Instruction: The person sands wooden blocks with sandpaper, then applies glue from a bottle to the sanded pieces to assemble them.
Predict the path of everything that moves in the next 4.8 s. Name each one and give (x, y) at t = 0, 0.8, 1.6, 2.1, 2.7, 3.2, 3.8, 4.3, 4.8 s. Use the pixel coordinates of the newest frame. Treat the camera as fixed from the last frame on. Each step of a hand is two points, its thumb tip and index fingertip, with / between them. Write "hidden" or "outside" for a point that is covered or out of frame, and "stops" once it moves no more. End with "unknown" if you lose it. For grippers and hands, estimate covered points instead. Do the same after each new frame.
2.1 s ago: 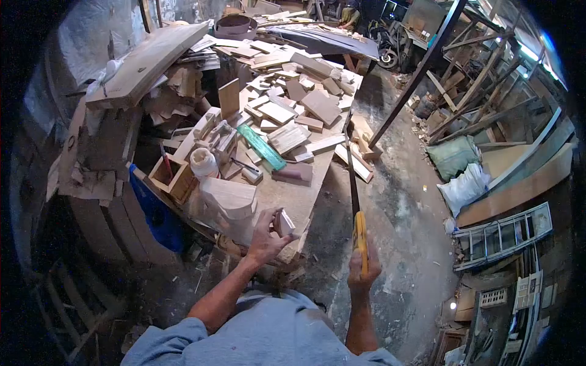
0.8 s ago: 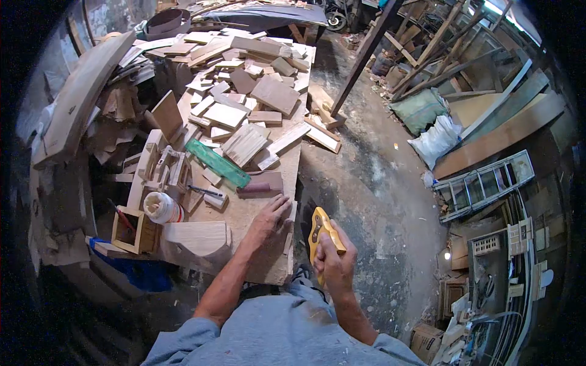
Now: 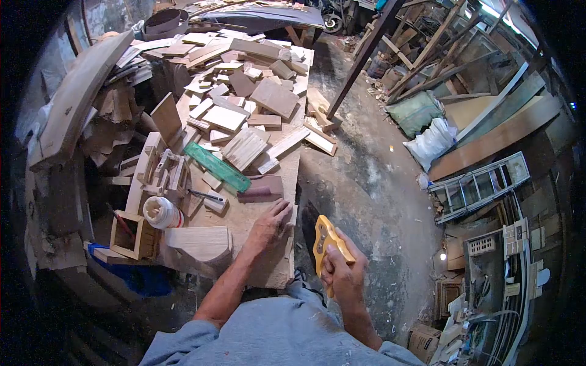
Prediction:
hand saw with yellow handle: (319, 227) (309, 225) (266, 106) stops
reddish sandpaper block: (260, 188) (260, 188) (260, 188) (247, 189) (317, 194) (307, 187) (306, 194) (305, 195) (307, 205)
small square wooden block: (292, 215) (292, 215) (279, 214) (277, 219) (299, 200) stops
left hand: (288, 224)/(289, 205) (288, 225)/(289, 207) (285, 220)/(280, 210) (282, 237)/(278, 217) (292, 211)/(296, 193) (291, 216)/(296, 195) (290, 213)/(296, 194) (290, 215)/(296, 194) (287, 218)/(293, 196)
right hand: (329, 245)/(332, 229) (317, 235)/(317, 223) (275, 135)/(269, 118) (262, 195)/(254, 182) (320, 195)/(322, 185) (309, 186)/(310, 177) (310, 188)/(306, 185) (307, 189)/(301, 190) (313, 195)/(307, 197)

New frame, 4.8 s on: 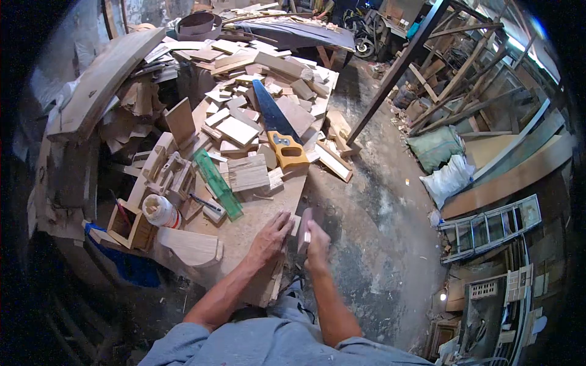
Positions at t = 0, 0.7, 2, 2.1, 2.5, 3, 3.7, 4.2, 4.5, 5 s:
reddish sandpaper block: (305, 230) (301, 237) (311, 231) (302, 231) (309, 227) (303, 225) (298, 245) (300, 237) (301, 233) (301, 227)
right hand: (311, 221)/(305, 222) (308, 224)/(305, 219) (319, 226)/(313, 223) (311, 225)/(302, 222) (319, 224)/(312, 217) (306, 224)/(309, 214) (301, 243)/(301, 231) (306, 231)/(308, 222) (305, 223)/(298, 225) (295, 237)/(301, 221)

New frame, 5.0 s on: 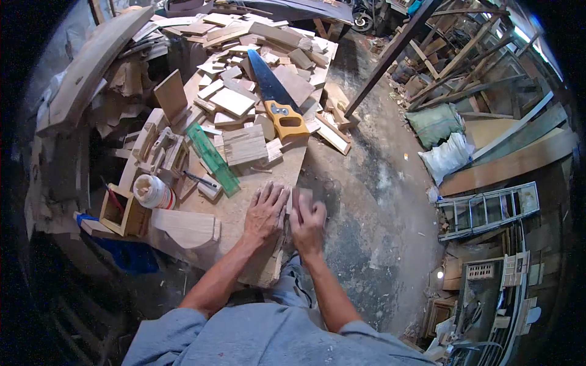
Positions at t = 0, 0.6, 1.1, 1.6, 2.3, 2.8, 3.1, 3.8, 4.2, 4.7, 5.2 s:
reddish sandpaper block: (303, 201) (307, 214) (298, 222) (303, 197) (300, 198) (308, 211) (297, 217) (316, 211) (303, 223) (305, 199) (305, 221)
small square wooden block: (288, 201) (291, 202) (292, 203) (292, 203) (294, 204) (292, 202) (293, 203) (291, 209) (295, 211) (298, 216) (293, 217)
left hand: (283, 208)/(285, 189) (283, 209)/(284, 190) (283, 208)/(285, 189) (284, 208)/(286, 190) (285, 213)/(287, 192) (285, 207)/(287, 189) (285, 209)/(287, 190) (285, 198)/(287, 201) (291, 193)/(289, 202) (295, 201)/(294, 211) (289, 200)/(288, 211)
right hand: (296, 212)/(302, 195) (301, 220)/(314, 205) (302, 207)/(296, 205) (310, 191)/(302, 195) (305, 192)/(299, 196) (318, 201)/(311, 197) (310, 205)/(302, 200) (332, 208)/(319, 198) (311, 220)/(310, 210) (315, 201)/(308, 197) (314, 207)/(304, 205)

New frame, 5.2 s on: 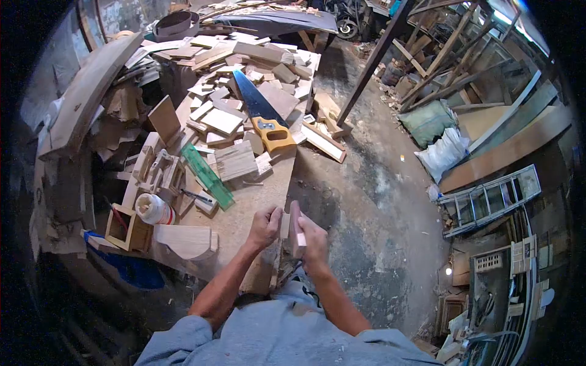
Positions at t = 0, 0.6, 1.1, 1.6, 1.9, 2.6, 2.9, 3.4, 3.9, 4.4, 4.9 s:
reddish sandpaper block: (297, 228) (296, 234) (251, 200) (258, 207) stops
small square wooden block: (285, 225) (284, 221) (250, 256) (259, 303) (254, 323) (192, 298) (178, 274) (170, 259) (181, 252) (180, 250) (177, 255)
left hand: (279, 209)/(280, 219) (278, 203)/(283, 212) (263, 263)/(252, 244) (257, 312)/(257, 293) (249, 323)/(248, 316) (186, 310)/(178, 290) (171, 275)/(169, 266) (166, 264)/(163, 257) (172, 261)/(174, 253) (175, 263)/(175, 249) (162, 265)/(156, 250)
right hand: (303, 213)/(294, 213) (301, 221)/(295, 219) (253, 211)/(258, 198) (274, 292)/(268, 285) (264, 319)/(262, 308) (198, 303)/(202, 298) (185, 282)/(186, 276) (168, 268)/(173, 265) (181, 259)/(194, 255) (177, 258)/(195, 257) (181, 254)/(197, 253)

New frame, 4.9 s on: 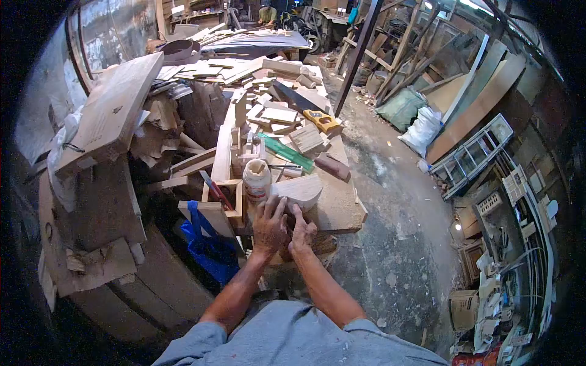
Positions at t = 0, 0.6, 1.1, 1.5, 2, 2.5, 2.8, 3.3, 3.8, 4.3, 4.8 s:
small square wooden block: (293, 207) (291, 209) (295, 215) (297, 215) (291, 208) (293, 206) (291, 207) (292, 206) (291, 208) (291, 206) (333, 215)
left hand: (284, 217)/(283, 198) (287, 211)/(290, 194) (285, 209)/(291, 194) (284, 209)/(290, 194) (285, 225)/(279, 217) (296, 216)/(282, 211) (299, 216)/(281, 210) (297, 216)/(283, 212) (285, 220)/(280, 213) (284, 218)/(280, 209) (316, 218)/(310, 215)
right hand: (294, 206)/(298, 211) (293, 208)/(298, 215) (290, 215)/(296, 212) (296, 215)/(305, 212) (299, 218)/(304, 219) (304, 222)/(306, 219) (323, 207)/(332, 182) (317, 200)/(316, 160) (327, 201)/(326, 179) (327, 201)/(326, 182) (336, 208)/(328, 202)

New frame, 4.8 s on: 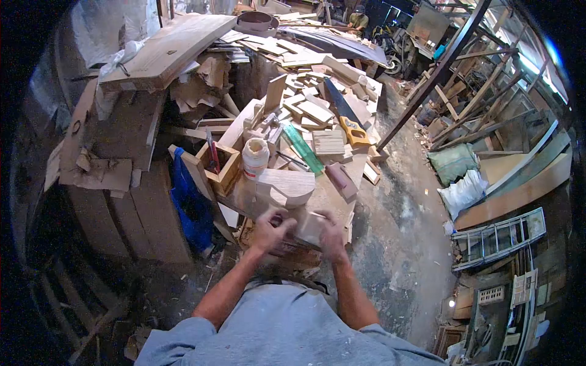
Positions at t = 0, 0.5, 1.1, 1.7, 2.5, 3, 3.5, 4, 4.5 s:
small square wooden block: (312, 226) (291, 198) (294, 200) stops
left hand: (290, 220)/(286, 214) (292, 202)/(291, 199) (298, 201)/(296, 197) (296, 203)/(295, 196) (287, 207)/(285, 198) (292, 211)/(285, 203) (294, 209)/(290, 199) (295, 208)/(291, 201) (298, 201)/(293, 197)
right hand: (317, 220)/(314, 212) (314, 210)/(305, 186) (316, 210)/(305, 186) (318, 212)/(304, 186) (317, 211)/(307, 186) (313, 205)/(311, 198) (309, 203)/(306, 197) (309, 202)/(307, 197) (310, 197)/(303, 190)

